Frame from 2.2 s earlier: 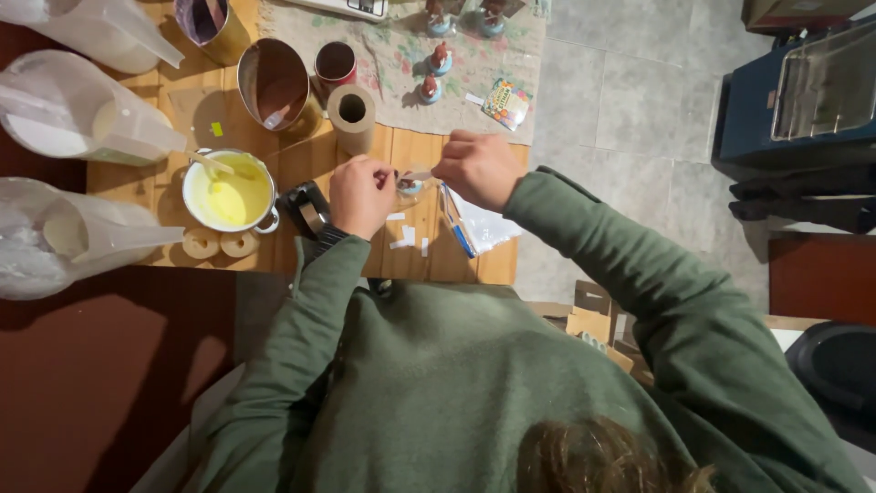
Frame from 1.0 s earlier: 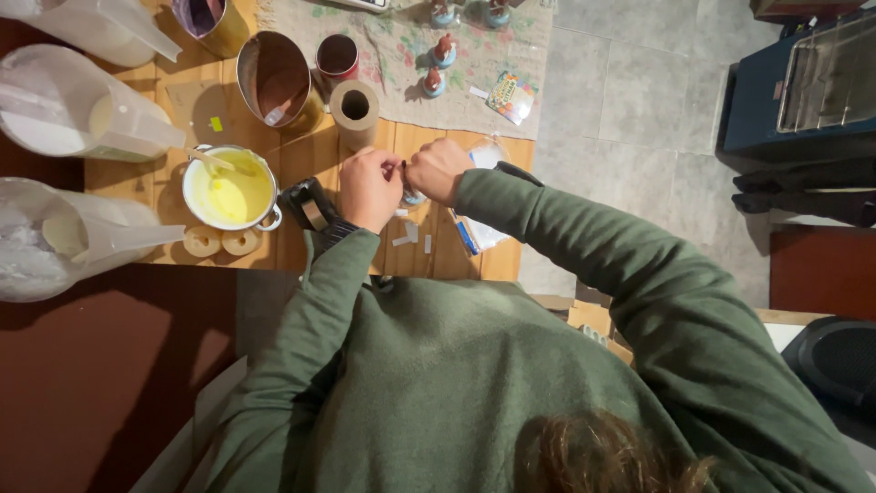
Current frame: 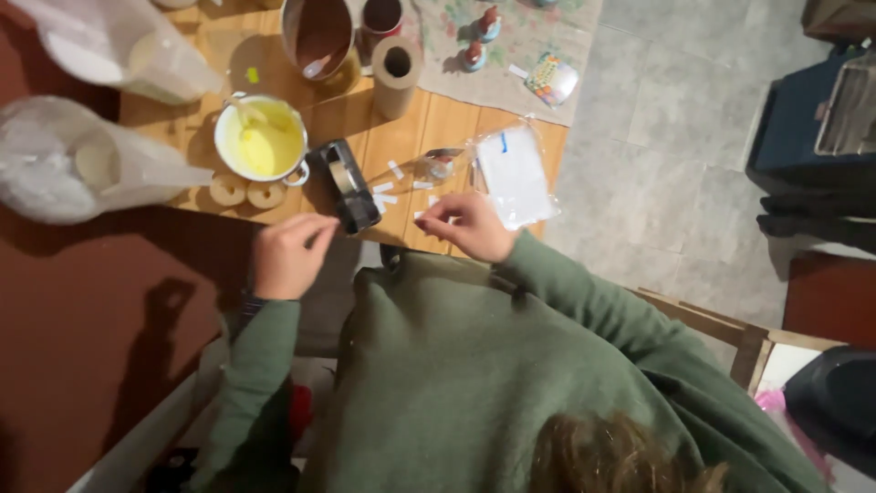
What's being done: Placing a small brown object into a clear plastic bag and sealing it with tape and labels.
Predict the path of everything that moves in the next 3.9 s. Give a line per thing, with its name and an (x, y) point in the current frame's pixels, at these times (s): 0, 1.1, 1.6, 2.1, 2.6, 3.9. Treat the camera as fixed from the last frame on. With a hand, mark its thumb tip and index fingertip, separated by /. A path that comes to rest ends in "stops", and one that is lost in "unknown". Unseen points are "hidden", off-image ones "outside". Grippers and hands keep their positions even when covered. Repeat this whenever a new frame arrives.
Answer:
strip of clear tape: hidden (375, 226) (382, 221) (399, 219) (471, 142) (472, 177)
left hand: (334, 222)/(333, 216) (344, 236)/(351, 223) (348, 237)/(365, 221) (349, 238)/(362, 222) (438, 155)/(439, 140) (475, 163)/(463, 137)
right hand: (428, 218)/(427, 220) (381, 229)/(384, 233) (388, 222)/(390, 223) (423, 223)/(417, 218) (490, 150)/(510, 94) (467, 186)/(476, 164)

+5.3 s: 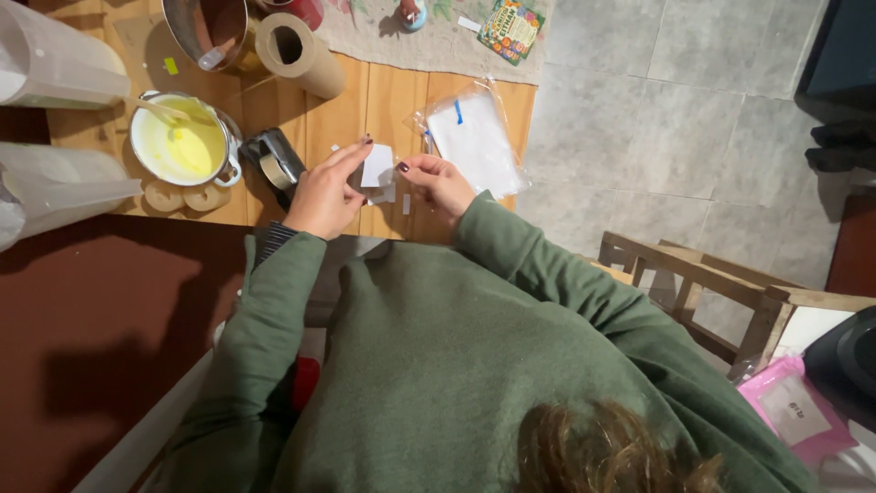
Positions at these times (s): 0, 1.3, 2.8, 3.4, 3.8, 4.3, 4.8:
small brown and blue figurine in clear bag with card: (375, 170) (373, 173) (377, 151) outside outside outside outside
left hand: (359, 198)/(371, 148) (366, 202)/(373, 143) (378, 209)/(361, 124) (399, 224)/(402, 181) (403, 200)/(407, 163) outside outside
right hand: (406, 170)/(402, 170) (378, 161)/(395, 163) (374, 167)/(391, 165) outside outside outside outside

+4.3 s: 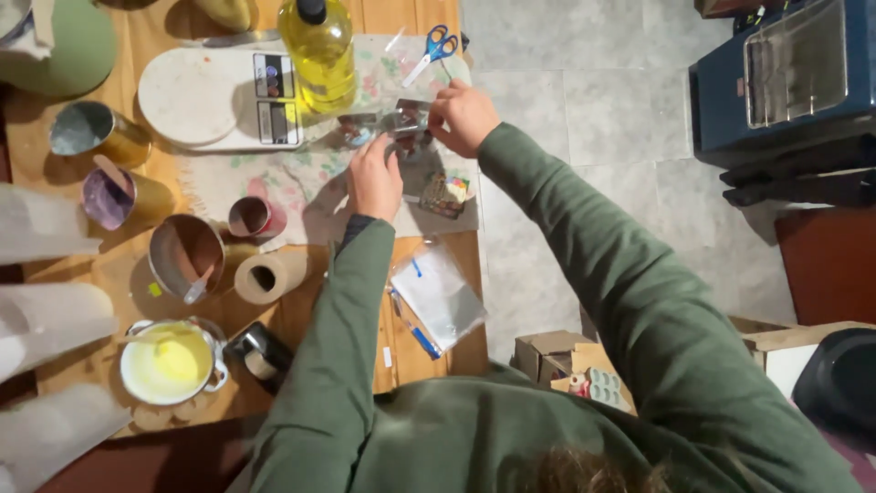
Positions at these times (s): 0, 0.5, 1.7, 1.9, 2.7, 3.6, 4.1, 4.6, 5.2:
empty clear plastic bag: hidden hidden hidden hidden (425, 283) (417, 373) (396, 388) (403, 360) (386, 378)
left hand: (393, 155)/(387, 136) (392, 129)/(388, 127) (366, 339)/(364, 328) (367, 380)/(365, 366) (370, 412)/(371, 395) (387, 373)/(389, 366) (372, 385)/(373, 373) (329, 400)/(345, 383) (321, 394)/(316, 387)
right hand: (436, 130)/(436, 127) (443, 140)/(445, 130) (454, 294)/(444, 282) (439, 299)/(426, 276) (440, 280)/(429, 262) (442, 341)/(425, 336) (420, 365)/(424, 362) (459, 316)/(447, 305) (442, 341)/(450, 335)

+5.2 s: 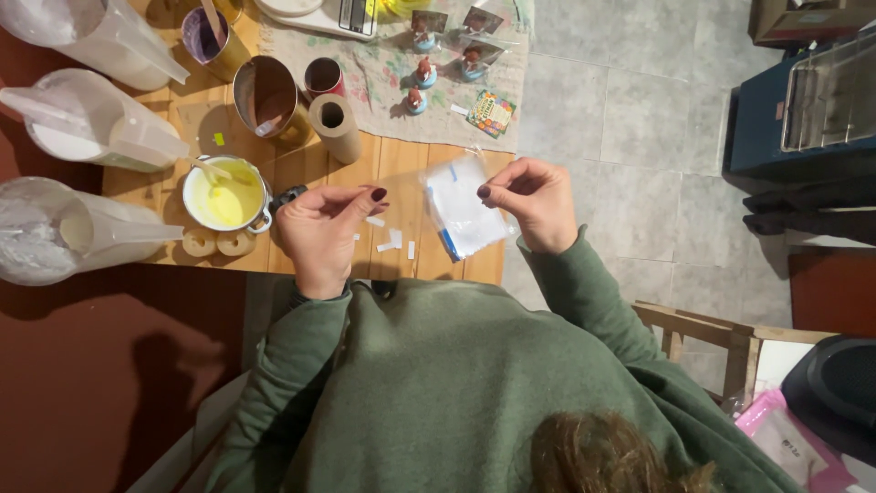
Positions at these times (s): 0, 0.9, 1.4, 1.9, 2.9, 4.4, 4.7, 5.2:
brown cardboard tube: (335, 126) (335, 126) (335, 126) (335, 126) (380, 151) (387, 147) stops
empty clear plastic bag: (430, 205) (430, 207) (436, 210) (423, 213) (340, 275) (409, 192) (413, 186) (402, 174)
left hand: (371, 193)/(367, 188) (370, 194)/(374, 186) (373, 198)/(362, 175) (370, 188)/(354, 189) (278, 276)/(272, 277) (379, 167)/(383, 160) (386, 155)/(385, 150) (375, 147)/(373, 144)
right hand: (486, 191)/(495, 187) (485, 196)/(480, 198) (486, 194)/(491, 199) (477, 207)/(480, 211) (386, 172)/(385, 156) (416, 163)/(414, 162) (421, 149)/(419, 149) (415, 144)/(415, 141)

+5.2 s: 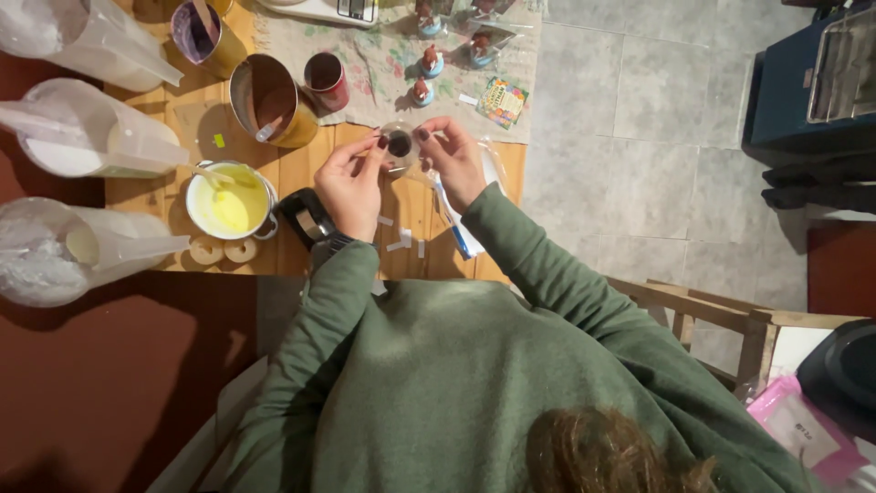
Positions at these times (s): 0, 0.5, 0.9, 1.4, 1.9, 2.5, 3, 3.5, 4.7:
empty clear plastic bag: (409, 171) (407, 168) (402, 160) (397, 151) (394, 121) (431, 142) (445, 176) (458, 199) (489, 276)
left hand: (380, 144)/(377, 139) (376, 154)/(366, 142) (370, 156)/(355, 144) (359, 158)/(352, 155) (373, 153)/(365, 136) (359, 144)/(360, 137) (399, 193)/(392, 187) (396, 210)/(413, 211) (442, 260)/(489, 251)
right hand: (423, 138)/(422, 134) (419, 134)/(418, 133) (417, 127)/(415, 125) (415, 124)/(416, 133) (452, 107)/(427, 105) (483, 184)/(495, 151) (492, 183)/(487, 182) (508, 193)/(505, 191) (478, 235)/(439, 232)

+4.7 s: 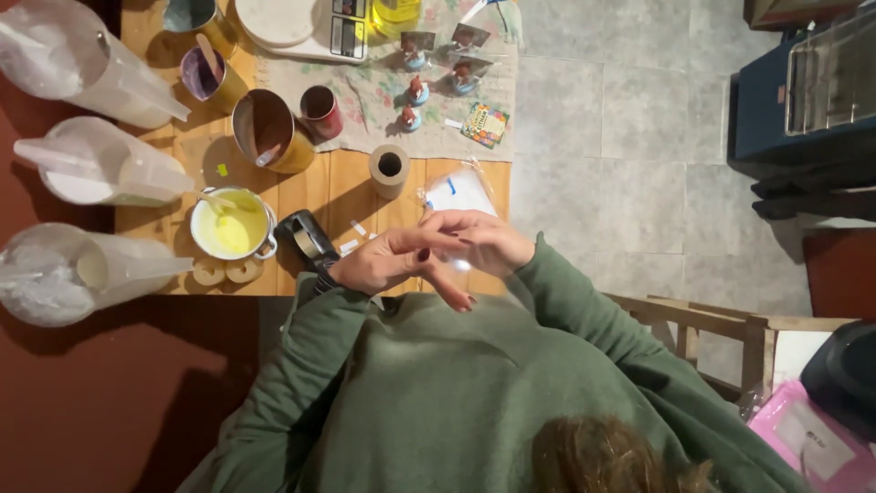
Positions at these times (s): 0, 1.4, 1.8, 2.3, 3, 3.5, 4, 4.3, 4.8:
empty clear plastic bag: (472, 271) (399, 186) (404, 176) (401, 172) (404, 168) (397, 153) (394, 147) (395, 147) (391, 155)
left hand: (426, 255)/(470, 247) (372, 148)/(380, 140) (372, 148)/(367, 138) (373, 149)/(361, 134) (370, 149)/(372, 138) (379, 165)/(369, 135) (397, 172)/(355, 121) (397, 171)/(372, 138) (397, 180)/(367, 150)
right hand: (460, 234)/(426, 236) (413, 153)/(416, 143) (420, 151)/(427, 141) (422, 149)/(427, 132) (420, 153)/(415, 147) (416, 157)/(410, 134) (415, 189)/(423, 132) (411, 200)/(416, 148) (406, 204)/(409, 152)

